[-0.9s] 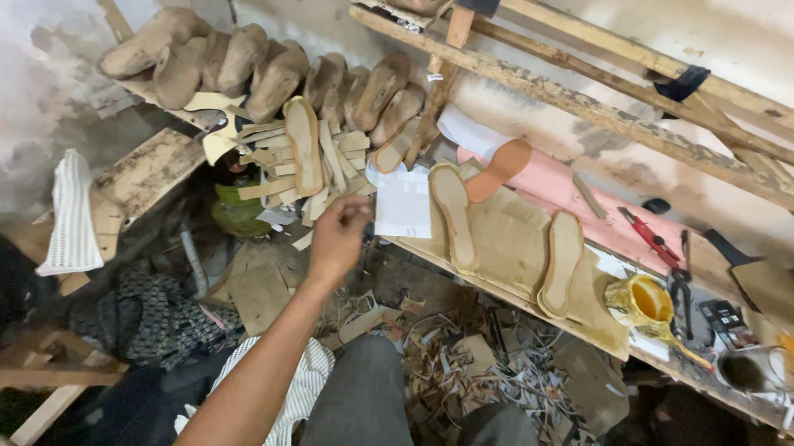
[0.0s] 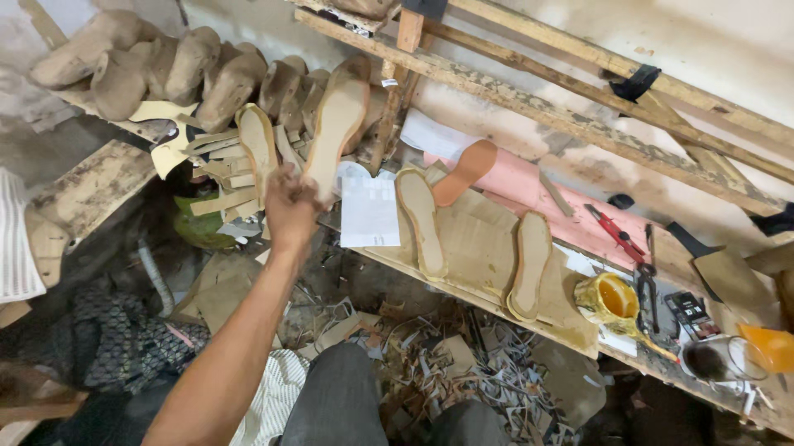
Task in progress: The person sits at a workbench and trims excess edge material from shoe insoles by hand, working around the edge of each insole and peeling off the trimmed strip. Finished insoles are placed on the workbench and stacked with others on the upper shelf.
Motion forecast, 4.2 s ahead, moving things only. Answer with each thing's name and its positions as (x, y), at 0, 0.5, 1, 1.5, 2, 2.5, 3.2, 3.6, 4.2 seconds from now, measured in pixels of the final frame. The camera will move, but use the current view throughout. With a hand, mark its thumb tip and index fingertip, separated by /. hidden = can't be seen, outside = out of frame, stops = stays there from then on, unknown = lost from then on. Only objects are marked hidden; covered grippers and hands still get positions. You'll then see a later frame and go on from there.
orange insole with beige underside: (336, 126) (432, 290) (428, 343) (430, 354) (444, 375) (508, 418) hidden hidden hidden
left hand: (320, 185)/(311, 170) (427, 377)/(425, 336) (413, 307)/(419, 271) (389, 288)/(408, 268) (388, 306)/(418, 269) (433, 315)/(462, 307) (389, 304)/(403, 314) (406, 304)/(424, 296) outside/(550, 361)

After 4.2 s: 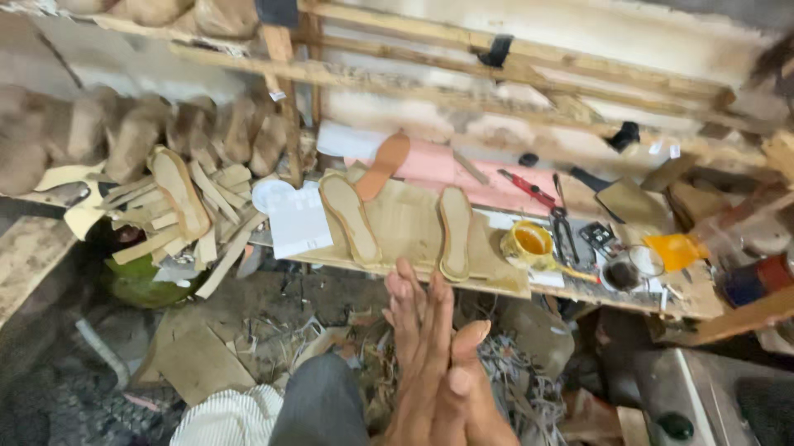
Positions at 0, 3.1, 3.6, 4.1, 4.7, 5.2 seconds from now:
stack of yellow-edged beige insoles: hidden outside hidden hidden (488, 196) (491, 75)

